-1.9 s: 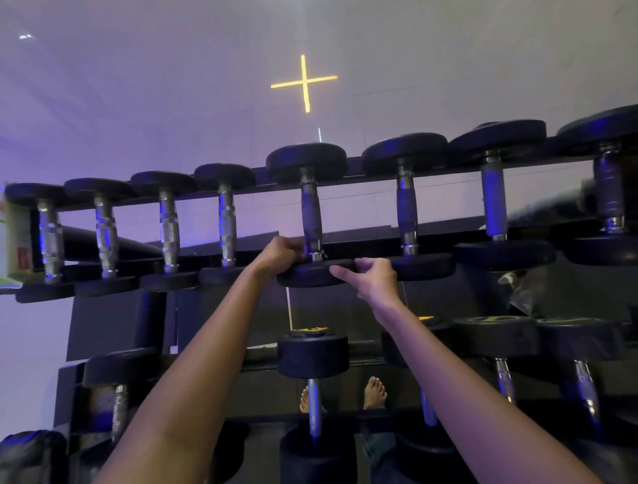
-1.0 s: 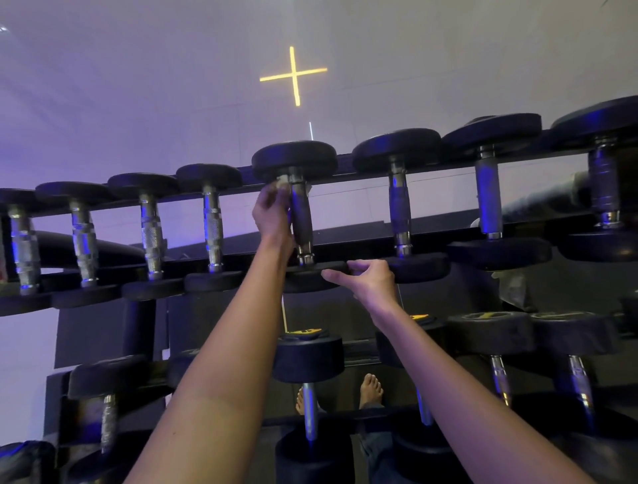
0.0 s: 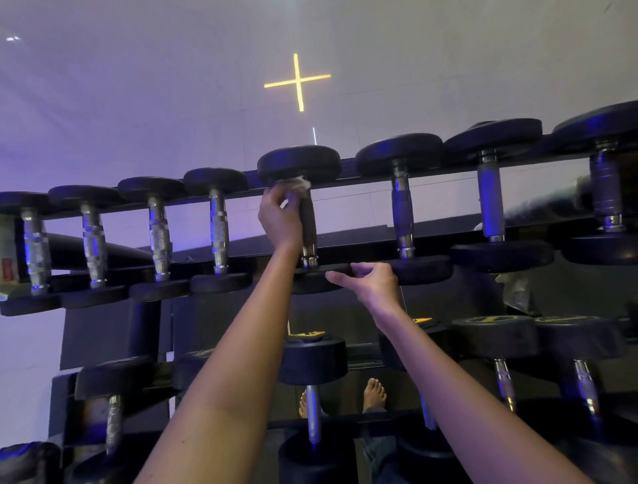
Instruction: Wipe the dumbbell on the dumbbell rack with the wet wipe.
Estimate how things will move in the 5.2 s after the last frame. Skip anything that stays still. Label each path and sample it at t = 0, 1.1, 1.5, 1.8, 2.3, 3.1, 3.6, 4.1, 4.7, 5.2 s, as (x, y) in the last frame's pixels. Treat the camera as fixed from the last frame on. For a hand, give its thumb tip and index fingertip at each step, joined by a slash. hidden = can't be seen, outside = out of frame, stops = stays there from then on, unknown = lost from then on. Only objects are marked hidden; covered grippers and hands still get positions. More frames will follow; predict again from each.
white wet wipe: (297, 185) (312, 198) (305, 191) (300, 209) (303, 210) (305, 216) (300, 217) (298, 232) (305, 240) hidden
left hand: (296, 191)/(298, 186) (317, 204)/(317, 205) (306, 201)/(304, 194) (300, 222)/(299, 217) (290, 216)/(300, 204) (305, 229)/(308, 224) (299, 227)/(304, 224) (300, 240)/(301, 237) (305, 244)/(307, 243) (315, 226)/(314, 226)
right hand: (327, 271)/(352, 263) (326, 272)/(351, 263) (328, 272)/(351, 262) (327, 273)/(351, 262) (328, 271)/(352, 261) (334, 287)/(334, 256) (329, 286)/(323, 263) (324, 291)/(316, 261) (316, 276)/(329, 256) (319, 276)/(339, 256)

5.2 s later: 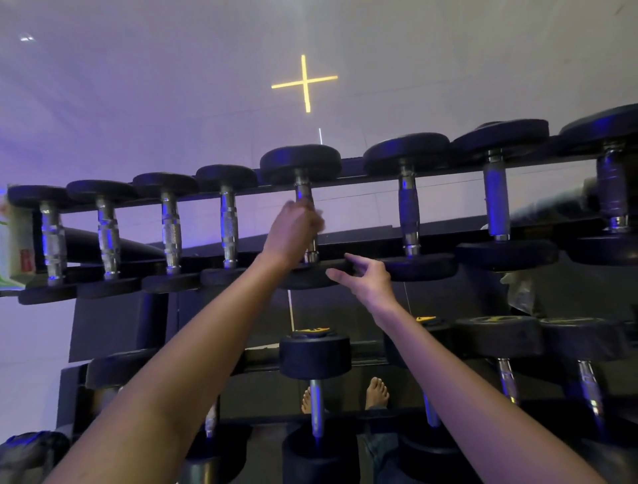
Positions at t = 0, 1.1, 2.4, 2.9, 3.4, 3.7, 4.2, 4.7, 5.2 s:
white wet wipe: hidden (298, 211) (401, 299) (439, 230) (430, 241) (417, 243) (396, 246) (396, 213) (397, 176)
left hand: (323, 223)/(322, 223) (306, 222)/(302, 216) (412, 286)/(406, 277) (442, 235)/(439, 231) (426, 249)/(427, 248) (428, 240)/(428, 238) (397, 247)/(394, 246) (396, 253)/(404, 249) (404, 181)/(397, 180)
right hand: (326, 271)/(345, 253) (337, 272)/(356, 257) (473, 320)/(469, 311) (489, 265)/(484, 257) (438, 263)/(453, 260) (438, 263)/(451, 262) (439, 262)/(452, 252) stops

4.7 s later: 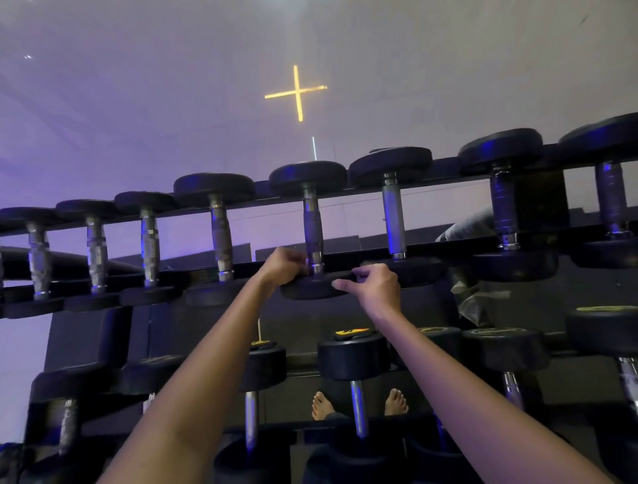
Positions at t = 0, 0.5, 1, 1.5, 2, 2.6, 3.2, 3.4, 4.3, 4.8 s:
white wet wipe: (300, 233) (295, 200) (310, 202) (304, 195) (308, 195) (312, 222) (322, 210) (323, 243) (310, 227) (308, 237)
left hand: (304, 270)/(313, 266) (301, 204)/(296, 203) (303, 205)/(306, 202) (318, 223)/(321, 204) (306, 202)/(305, 196) (319, 226)/(313, 222) (323, 215)/(323, 217) (319, 248)/(320, 245) (307, 232)/(308, 228) (307, 243)/(305, 237)
right hand: (332, 280)/(354, 269) (332, 280)/(354, 268) (331, 280)/(353, 268) (332, 280)/(353, 267) (332, 279)/(353, 266) (331, 279)/(352, 267) (331, 279)/(353, 267) (329, 279)/(352, 268) (319, 288)/(337, 257) (340, 279)/(337, 278)

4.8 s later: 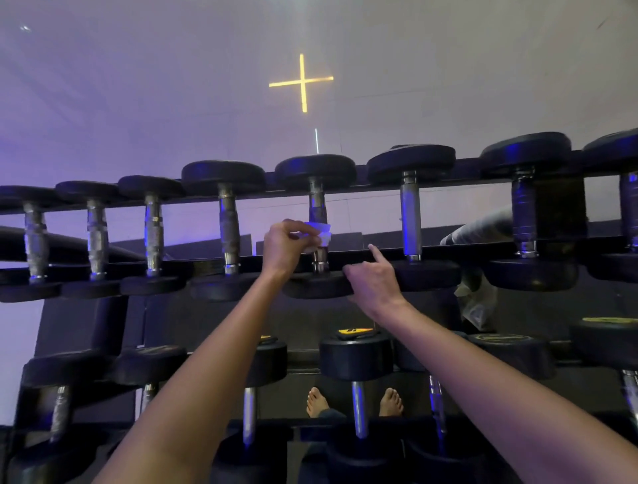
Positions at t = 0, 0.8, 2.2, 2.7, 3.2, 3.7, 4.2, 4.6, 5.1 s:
white wet wipe: (320, 234) (317, 220) (303, 228) (321, 215) (328, 226) (329, 246) (309, 213) (309, 210) (325, 251)
left hand: (319, 240)/(317, 234) (315, 228)/(317, 226) (306, 230)/(316, 239) (316, 221)/(319, 208) (323, 232)/(325, 223) (318, 259)/(329, 251) (316, 211)/(305, 202) (312, 205)/(305, 204) (331, 244)/(322, 241)
right hand: (351, 279)/(347, 278) (325, 295)/(335, 266) (331, 285)/(353, 266) (329, 286)/(353, 266) (329, 285)/(353, 266) (328, 285)/(353, 266) (330, 285)/(354, 266) (331, 285)/(354, 267) (365, 276)/(367, 282)

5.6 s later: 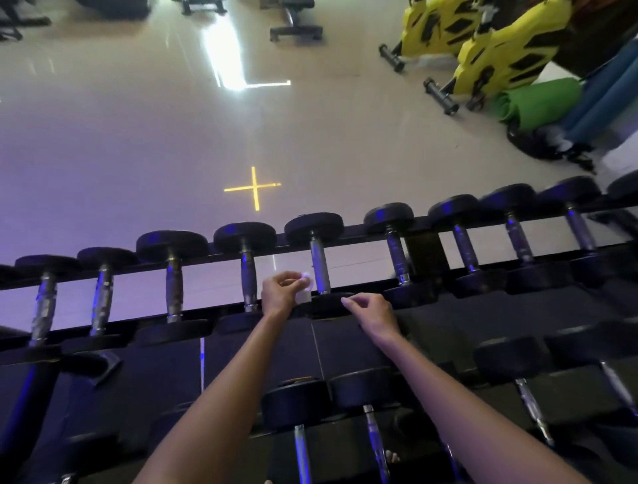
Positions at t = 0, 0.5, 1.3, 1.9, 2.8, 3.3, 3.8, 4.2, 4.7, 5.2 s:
white wet wipe: (303, 289) (335, 274) (334, 281) (325, 282) (313, 285) (312, 242) (317, 236) (325, 240) (313, 263) (310, 271)
left hand: (311, 280)/(306, 279) (333, 275)/(337, 269) (329, 290)/(332, 290) (331, 284)/(321, 292) (314, 291)/(316, 289) (311, 243)/(311, 242) (322, 245)/(322, 237) (327, 267)/(329, 264) (320, 266)/(318, 263) (314, 274)/(319, 281)
right hand: (341, 298)/(342, 303) (351, 295)/(360, 300) (338, 293)/(355, 299) (339, 292)/(359, 296) stops

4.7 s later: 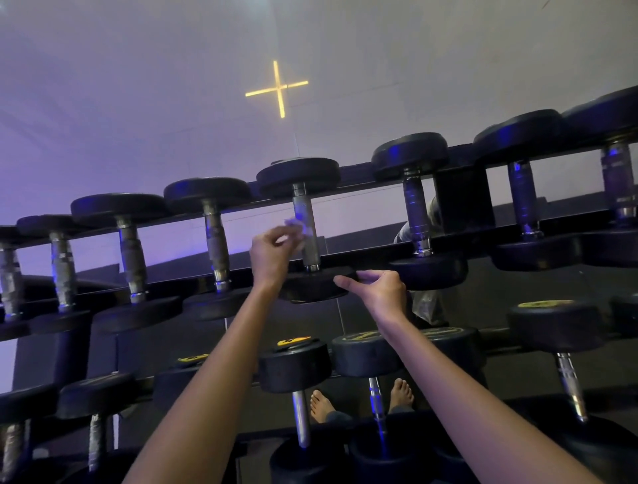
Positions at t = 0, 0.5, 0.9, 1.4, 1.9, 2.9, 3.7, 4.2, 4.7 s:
white wet wipe: (295, 230) (293, 239) (291, 232) (294, 219) (293, 235) (327, 246) (309, 219) (308, 230) (295, 213)
left hand: (304, 234)/(302, 230) (299, 242)/(304, 252) (298, 240)/(296, 236) (289, 219)/(301, 235) (295, 235)/(300, 236) (320, 254)/(312, 258) (297, 224)/(311, 216) (309, 229)/(312, 225) (297, 219)/(294, 213)

